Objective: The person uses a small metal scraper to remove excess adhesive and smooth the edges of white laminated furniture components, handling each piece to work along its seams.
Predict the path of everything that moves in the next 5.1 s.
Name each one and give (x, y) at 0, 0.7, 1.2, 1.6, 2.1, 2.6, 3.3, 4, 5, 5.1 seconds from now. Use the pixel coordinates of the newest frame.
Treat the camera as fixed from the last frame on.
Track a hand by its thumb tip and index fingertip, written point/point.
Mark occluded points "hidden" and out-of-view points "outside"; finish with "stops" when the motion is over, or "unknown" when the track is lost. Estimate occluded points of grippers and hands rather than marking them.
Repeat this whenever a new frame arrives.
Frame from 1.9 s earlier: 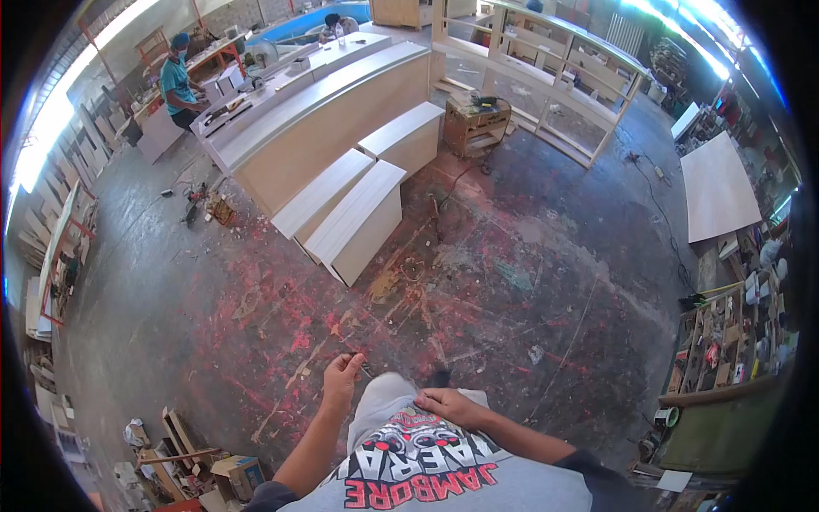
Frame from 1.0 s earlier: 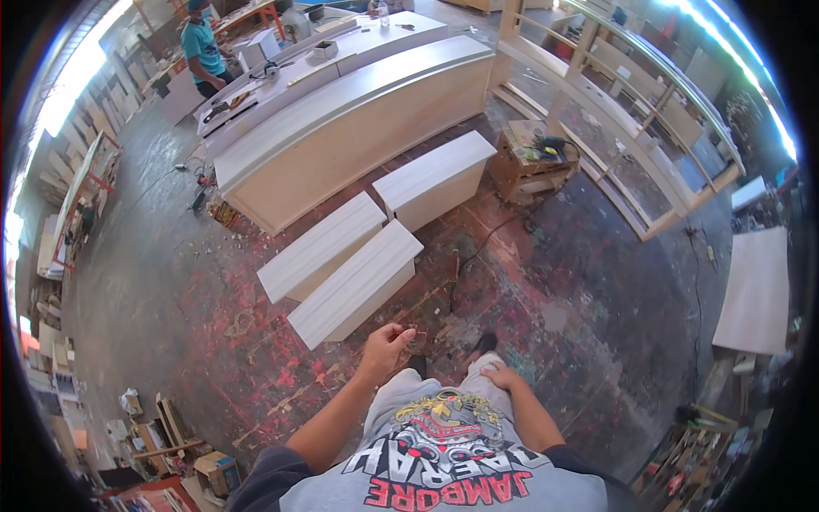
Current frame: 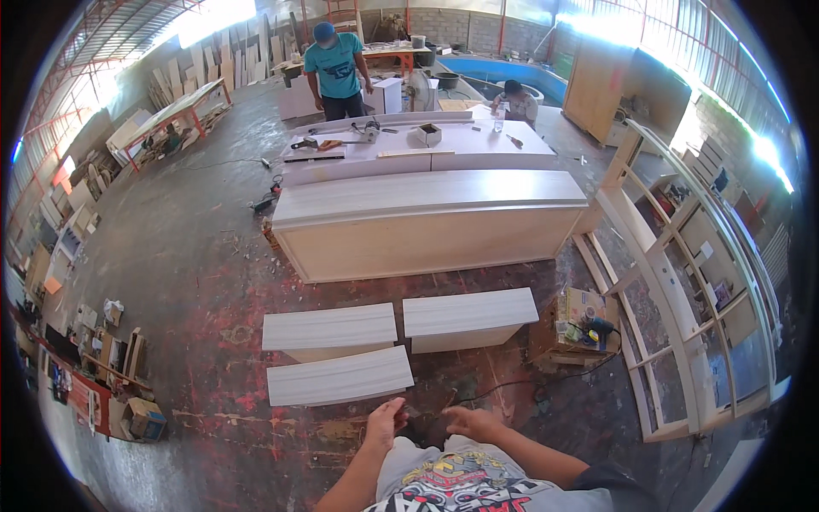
small metal scraper blade: hidden (442, 395) (447, 385) (417, 356) (403, 349) (406, 355) (411, 366) (417, 356) (445, 357) (444, 357)
white laminated drawer: (339, 376) (339, 376) (339, 376) (339, 376) (346, 376) (347, 375) (359, 387) stops
left hand: (398, 399)/(400, 404) (417, 443)/(402, 444) (424, 471)/(389, 463) (421, 442)/(411, 431) (390, 337)/(385, 337) (390, 332)/(380, 341) (394, 317)/(388, 313) (439, 420)/(436, 413) (475, 430)/(471, 426) (471, 427)/(470, 423)
right hand: (451, 434)/(445, 420) (444, 396)/(445, 393) (445, 384)/(445, 383) (421, 358)/(420, 356) (405, 350)/(402, 342) (407, 355)/(405, 351) (410, 365)/(410, 361) (417, 357)/(415, 354) (445, 359)/(445, 355) (444, 359)/(442, 354)

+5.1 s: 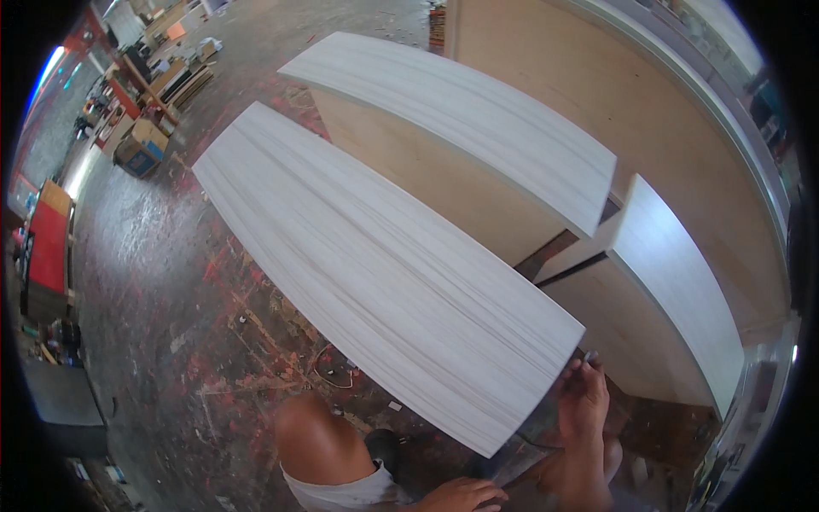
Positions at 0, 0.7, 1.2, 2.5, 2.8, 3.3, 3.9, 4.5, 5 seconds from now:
small metal scraper blade: (589, 360) (531, 326) (526, 318) (529, 322) (532, 320) (529, 330) (506, 363) (471, 407) (461, 422)
left hand: (492, 509)/(496, 494) (548, 264)/(516, 261) (540, 250)/(497, 258) (536, 245)/(491, 256) (537, 244)/(492, 255) (541, 243)/(494, 254) (543, 240)/(494, 249) stops
right hand: (585, 364)/(588, 352) (541, 329)/(536, 315) (535, 316)/(531, 308) (532, 324)/(535, 314) (533, 325)/(537, 314) (531, 334)/(537, 322) (508, 370)/(513, 356) (471, 418)/(476, 402) (460, 433)/(469, 420)

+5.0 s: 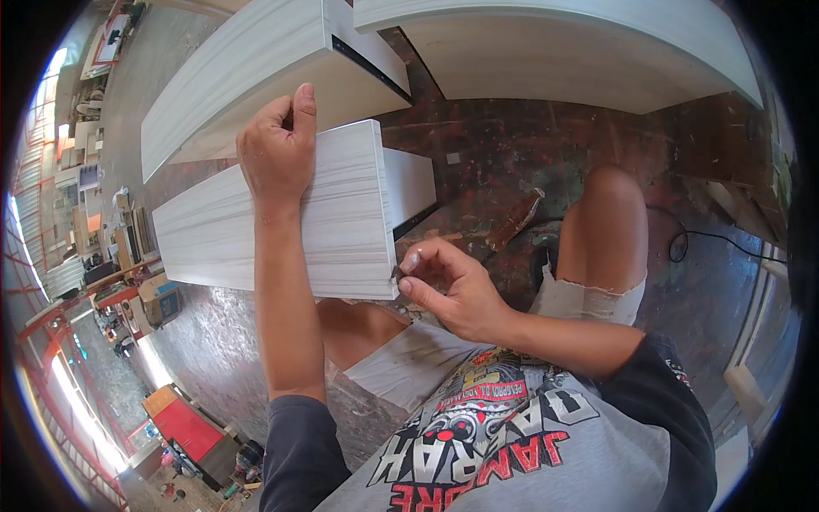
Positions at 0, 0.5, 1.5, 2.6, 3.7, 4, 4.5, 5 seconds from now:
small metal scraper blade: (398, 274) (399, 276) (399, 295) (455, 132) (393, 115) (391, 125) (396, 159) (403, 270)
left hand: (311, 84)/(297, 126) (309, 85)/(296, 126) (307, 84)/(297, 126) (324, 84)/(312, 124) (327, 77)/(316, 120) (326, 77)/(315, 120) (326, 76)/(316, 121) (327, 74)/(326, 108)
right hand: (404, 286)/(407, 267) (406, 290)/(408, 274) (403, 302)/(409, 281) (457, 140)/(454, 126) (407, 111)/(403, 95) (407, 124)/(403, 107) (413, 164)/(411, 143) (423, 272)/(415, 259)

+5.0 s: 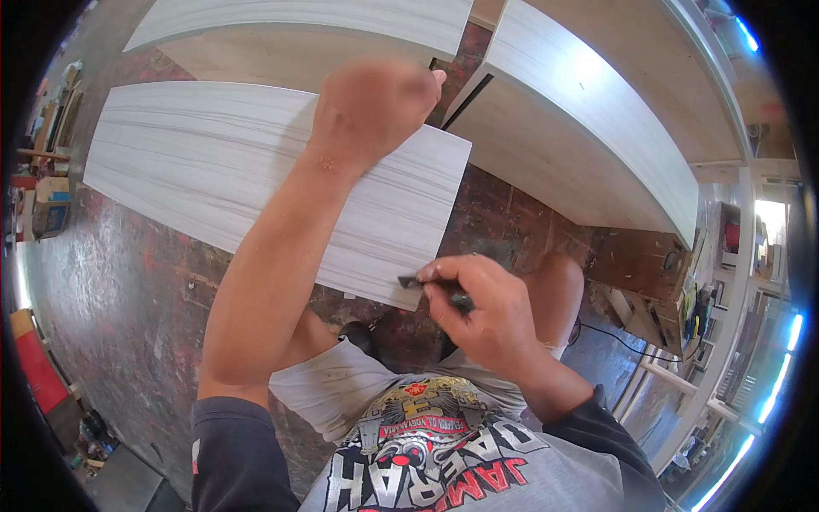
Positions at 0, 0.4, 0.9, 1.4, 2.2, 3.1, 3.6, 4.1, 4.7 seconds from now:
small metal scraper blade: (415, 283) (407, 301) (405, 305) (477, 247) (417, 186) (350, 198) (277, 145) (193, 76) (190, 82)
white laminated drawer: (275, 182) (275, 182) (275, 182) (275, 182) (231, 234) (166, 283) (177, 268) (171, 265) (172, 263)
left hand: (443, 74)/(404, 98) (440, 74)/(399, 98) (436, 73)/(394, 97) (327, 116)/(295, 72) (291, 354)/(309, 328) (192, 425)/(202, 427) (152, 347)/(126, 347) stops
right hand: (434, 291)/(434, 276) (427, 307)/(426, 293) (422, 312)/(423, 296) (460, 259)/(477, 233) (413, 199)/(417, 181) (344, 204)/(349, 190) (274, 150)/(276, 152) (192, 75)/(196, 70) (189, 80)/(194, 74)

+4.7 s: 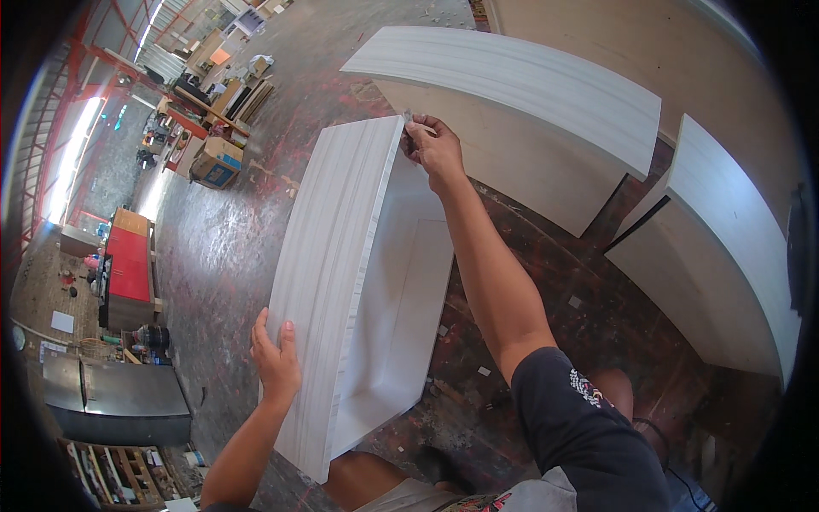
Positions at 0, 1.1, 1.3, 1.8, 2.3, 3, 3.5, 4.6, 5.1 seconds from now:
small metal scraper blade: (408, 125) (408, 124) (404, 134) (392, 183) (367, 272) (344, 395) (333, 436) (331, 457) (328, 463)
left hand: (287, 325)/(263, 312) (289, 323)/(265, 309) (289, 322)/(265, 309) (288, 319)/(264, 306) (287, 299)/(262, 289) (291, 289)/(265, 280) stops
right hand: (409, 123)/(412, 120) (407, 123)/(410, 119) (403, 132)/(406, 128) (390, 181)/(393, 174) (365, 272)/(369, 259) (345, 397)/(345, 383) (340, 440)/(340, 428) (338, 463)/(338, 454) (335, 467)/(337, 456)

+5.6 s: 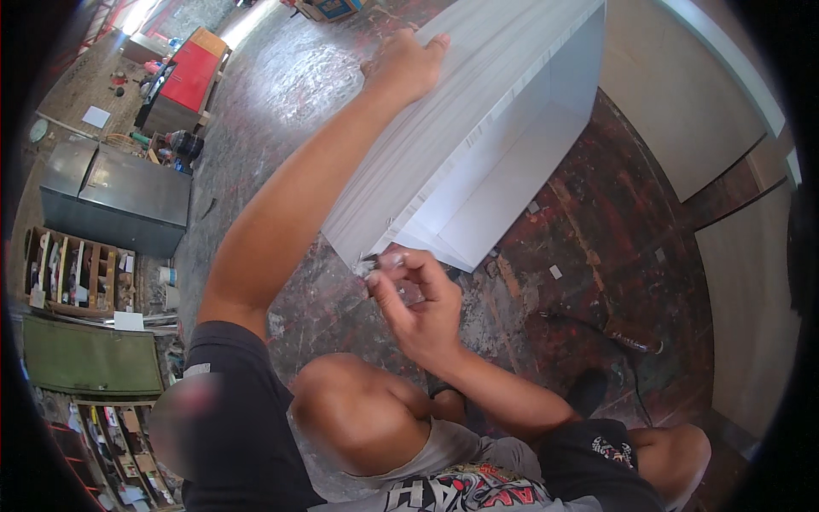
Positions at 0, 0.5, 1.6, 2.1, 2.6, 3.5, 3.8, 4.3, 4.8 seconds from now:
small metal scraper blade: (372, 264) (354, 298) (648, 15) outside outside (553, 69) (478, 149) (378, 266) (507, 212)
white laminated drawer: (448, 97) (448, 97) (513, 121) (517, 121) (520, 124) (518, 135) (517, 142) (517, 142) (507, 149)
right hand: (371, 282)/(383, 265) (367, 302)/(374, 284) (645, 16)/(651, 17) outside (624, 3)/(624, 3) (566, 70)/(572, 70) (497, 153)/(501, 140) (392, 285)/(396, 268) (497, 231)/(511, 208)

